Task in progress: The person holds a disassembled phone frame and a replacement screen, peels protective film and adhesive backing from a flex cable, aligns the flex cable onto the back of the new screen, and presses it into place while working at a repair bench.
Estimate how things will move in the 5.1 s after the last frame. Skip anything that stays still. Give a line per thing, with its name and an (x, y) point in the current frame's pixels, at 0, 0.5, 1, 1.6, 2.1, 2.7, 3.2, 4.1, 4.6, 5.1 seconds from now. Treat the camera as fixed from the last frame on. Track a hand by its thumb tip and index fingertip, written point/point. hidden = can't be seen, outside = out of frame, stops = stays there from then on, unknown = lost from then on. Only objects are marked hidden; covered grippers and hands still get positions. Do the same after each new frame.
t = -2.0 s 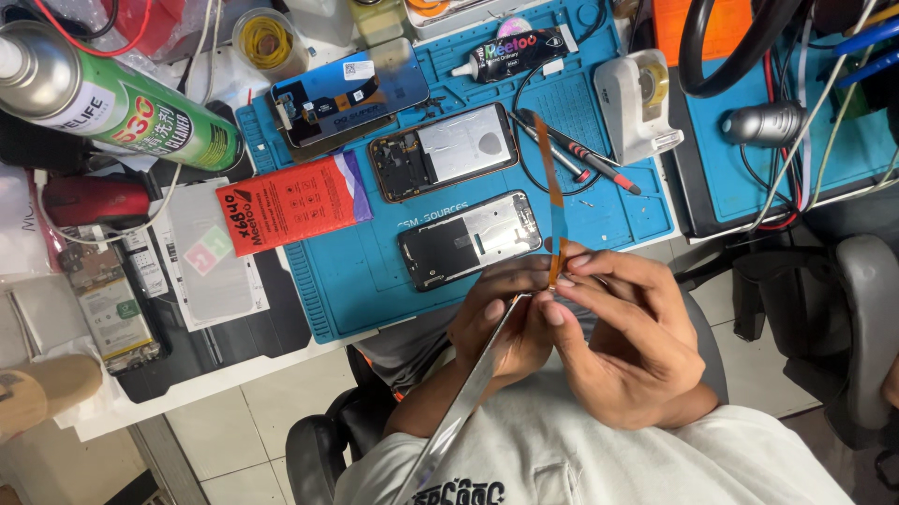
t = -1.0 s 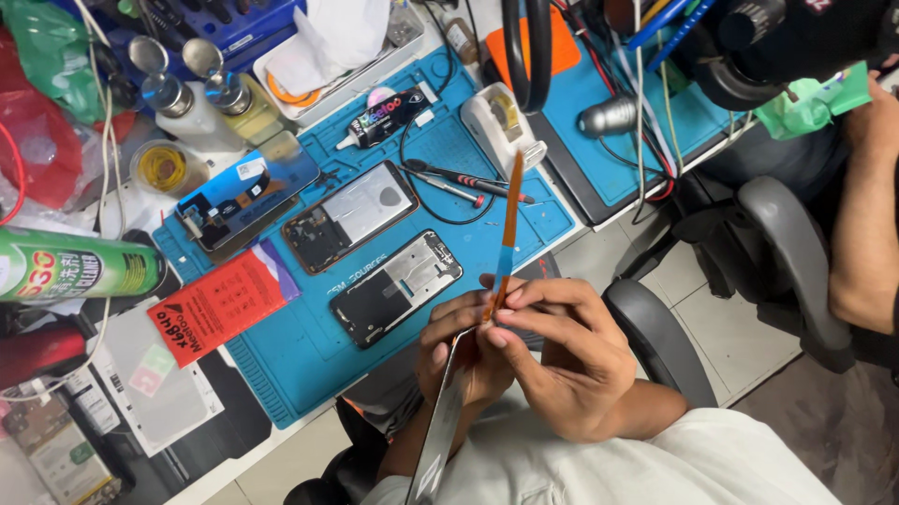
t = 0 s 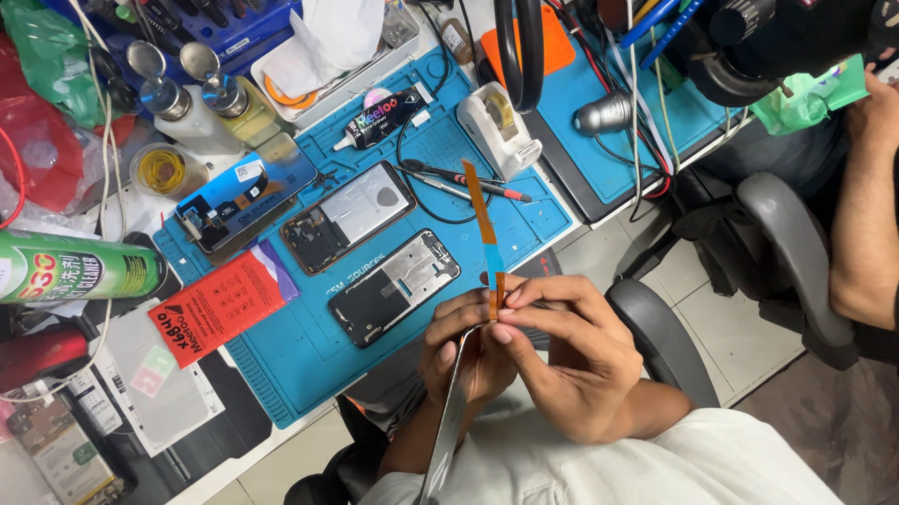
replacement phone screen with orange flex cable: (449, 418) (440, 418) (443, 417) (439, 429) (440, 430) (434, 430) (438, 431) (418, 430) (431, 441) (434, 442)
small blue protective film: (493, 260) (495, 255) (490, 256) (504, 250) (500, 252) (498, 254) (505, 252) (517, 256) (526, 258) (527, 261)
left hand: (502, 336)/(457, 333) (503, 335)/(445, 345) (506, 323)/(449, 337) (491, 340)/(480, 309) (473, 342)/(488, 310) (504, 334)/(476, 305) (513, 327)/(452, 331) (498, 322)/(439, 321) (510, 327)/(459, 323) (510, 327)/(464, 325)
right hand: (495, 329)/(509, 309) (492, 325)/(506, 304) (492, 324)/(504, 305) (505, 317)/(520, 297) (503, 317)/(516, 301) (502, 314)/(516, 298) (501, 317)/(516, 298) (513, 311)/(520, 292) (522, 325)/(527, 302) (516, 334)/(530, 307)

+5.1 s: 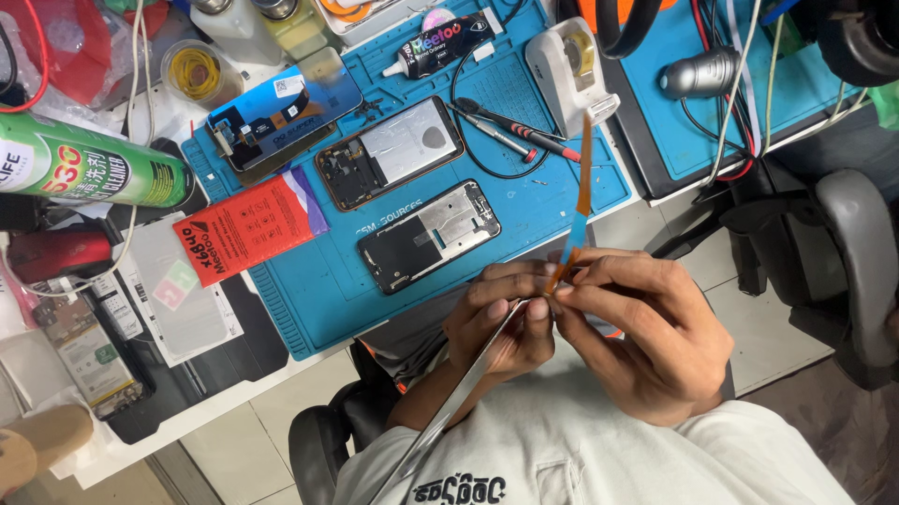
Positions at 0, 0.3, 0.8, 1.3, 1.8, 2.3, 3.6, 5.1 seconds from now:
replacement phone screen with orange flex cable: (449, 401) (450, 403) (453, 398) (452, 404) (456, 405) (448, 406) (412, 335) (426, 359)
small blue protective film: (576, 233) (577, 236) (583, 236) (580, 240) (583, 244) (568, 243) (549, 214) (543, 217)
left hand: (542, 299)/(499, 292) (542, 301)/(499, 298) (542, 301)/(500, 298) (539, 304)/(494, 304) (538, 305)/(493, 307) (533, 309)/(489, 308) (521, 292)/(483, 244) (541, 293)/(490, 253)
right hand: (549, 307)/(572, 284) (553, 312)/(571, 294) (553, 310)/(571, 291) (552, 308)/(571, 293) (545, 309)/(571, 295) (541, 313)/(562, 300) (548, 285)/(575, 265) (544, 289)/(569, 271)

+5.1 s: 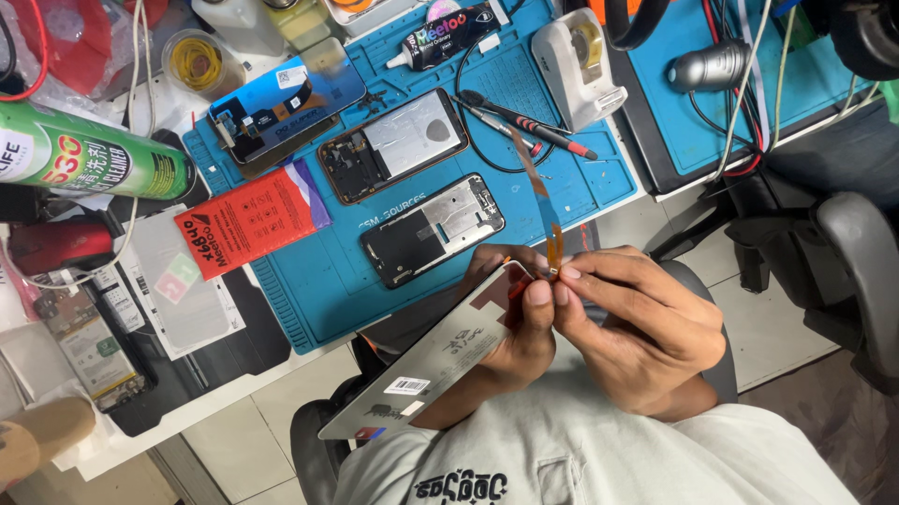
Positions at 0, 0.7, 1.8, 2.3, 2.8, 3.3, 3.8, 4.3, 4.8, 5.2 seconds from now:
replacement phone screen with orange flex cable: (428, 353) (428, 353) (344, 288) (377, 257) (432, 251) (475, 258) (491, 324) (494, 370) (483, 371) (482, 367)
left hand: (544, 288)/(494, 248) (548, 290)/(501, 251) (441, 228)/(409, 209) (483, 216)/(462, 201) (546, 219)/(517, 189) (605, 248)/(588, 206) (613, 267)/(600, 236) (590, 266)/(578, 242) (564, 257)/(555, 235) (565, 254)/(550, 231)
right hand: (548, 284)/(574, 266) (552, 281)/(575, 265) (558, 184)/(558, 170) (579, 173)/(591, 156) (588, 246)/(609, 235) (647, 261)/(668, 247) (632, 253)/(652, 244) (598, 250)/(619, 236) (572, 247)/(588, 229) (570, 245)/(585, 228)

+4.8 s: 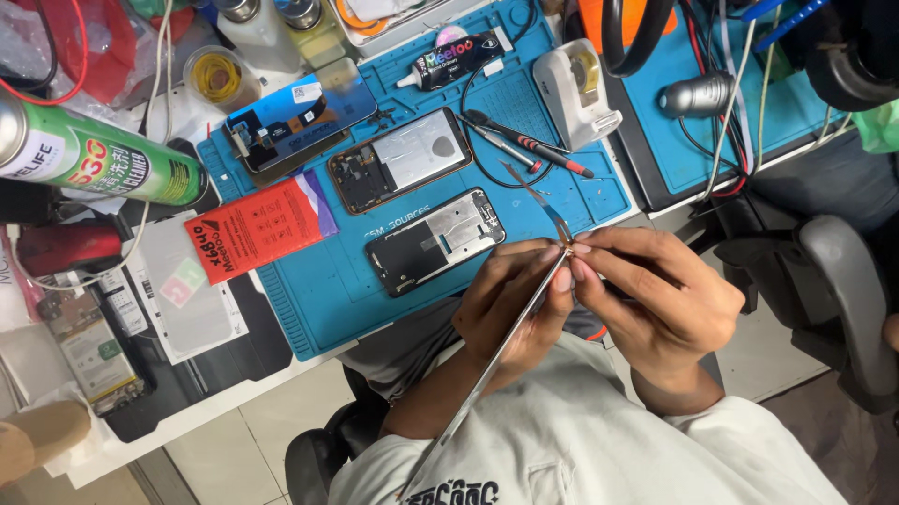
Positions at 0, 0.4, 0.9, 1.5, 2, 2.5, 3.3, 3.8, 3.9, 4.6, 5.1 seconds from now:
replacement phone screen with orange flex cable: (485, 376) (484, 372) (481, 363) (488, 373) (487, 368) (471, 355) (382, 245) (382, 262) (384, 268) (413, 282) (421, 294)
small blue protective film: (553, 216) (551, 215) (552, 205) (552, 213) (551, 207) (544, 207) (534, 207) (552, 222) (546, 230) hidden hidden
left hand: (564, 266)/(556, 245) (564, 264)/(551, 241) (564, 266)/(548, 241) (564, 262)/(555, 242) (565, 262)/(553, 240) (560, 265)/(542, 238) (475, 235)/(466, 217) (488, 227)/(485, 200) (482, 232)/(467, 183) (519, 254)/(487, 200) (539, 257)/(490, 214)
right hand: (572, 257)/(587, 240) (569, 255)/(584, 238) (571, 255)/(585, 236) (569, 255)/(587, 238) (568, 250)/(586, 236) (567, 246)/(592, 238) (573, 196)/(567, 166) (582, 214)/(590, 191) (573, 233)/(579, 212) (580, 252)/(554, 221) (581, 257)/(558, 225)

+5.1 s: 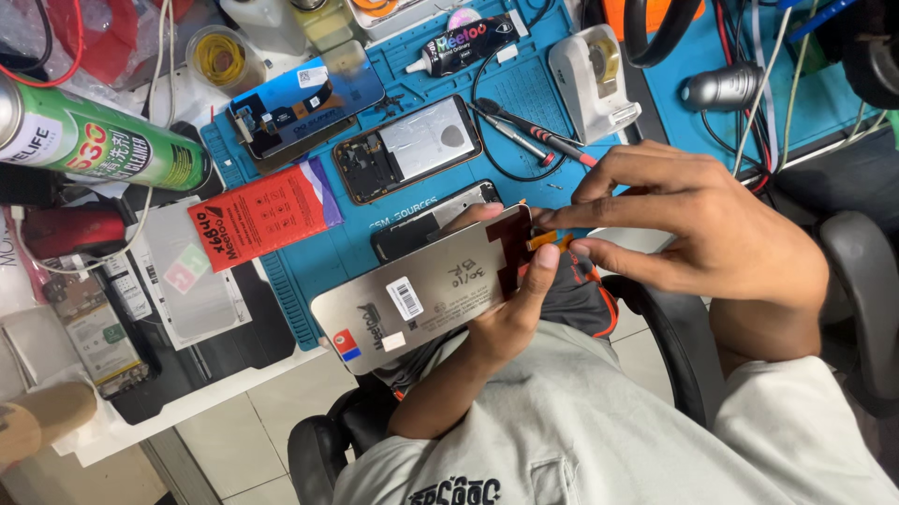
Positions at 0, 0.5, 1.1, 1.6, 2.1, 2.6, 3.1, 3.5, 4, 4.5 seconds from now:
replacement phone screen with orange flex cable: (424, 288) (433, 318) (426, 317) (430, 326) (430, 329) (430, 329) (426, 325) (418, 328) (386, 321) (357, 295)
small blue protective film: hidden (566, 238) hidden hidden hidden hidden hidden (569, 237) (617, 222) (601, 150)
left hand: (546, 254)/(498, 207) (554, 264)/(500, 224) (548, 268)/(499, 224) (548, 265)/(495, 227) (547, 265)/(496, 229) (548, 266)/(498, 232) (544, 266)/(492, 228) (538, 268)/(484, 232) (490, 260)/(431, 230) (453, 244)/(399, 213)
right hand: (590, 256)/(567, 223) (573, 245)/(587, 220) (563, 251)/(575, 233) (558, 256)/(575, 237) (562, 256)/(574, 239) (569, 249)/(580, 237) (564, 255)/(576, 240) (577, 241)/(591, 231) (651, 175)/(654, 188) (625, 166)/(626, 151)

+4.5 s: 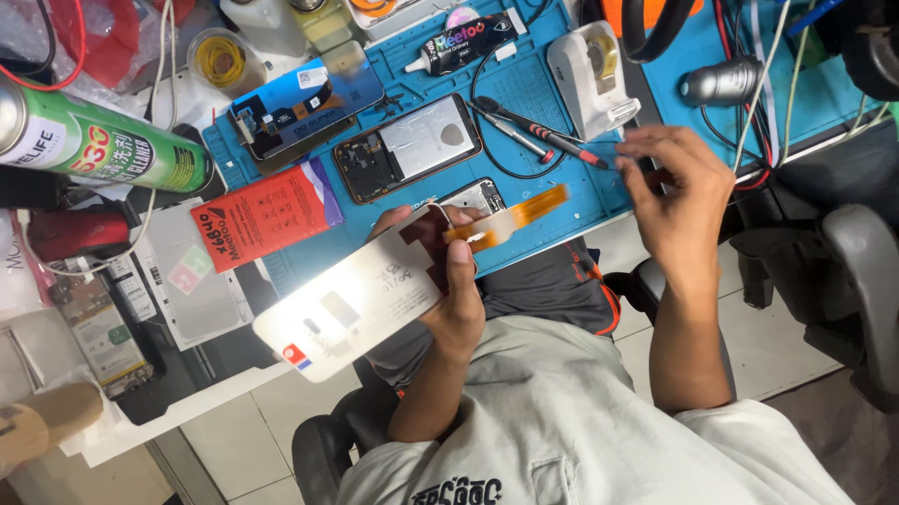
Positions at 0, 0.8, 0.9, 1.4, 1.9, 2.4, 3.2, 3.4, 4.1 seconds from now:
replacement phone screen with orange flex cable: (360, 295) (397, 189) (404, 180) (419, 182) (446, 173) (474, 170) (544, 162) stops
left hand: (455, 243)/(400, 212) (440, 200)/(488, 170) (469, 204)/(481, 155) (494, 220)/(507, 187) (504, 252)/(494, 169) (443, 261)/(531, 205) (501, 223)/(553, 240) (507, 224)/(547, 242) (503, 220)/(555, 235)
right hand: (626, 163)/(627, 148) (560, 277)/(573, 205) (565, 283)/(580, 245) (598, 288)/(586, 267) (545, 251)/(548, 210) (547, 237)/(546, 210) (546, 280)/(512, 247) (555, 284)/(509, 249) (543, 283)/(513, 254)

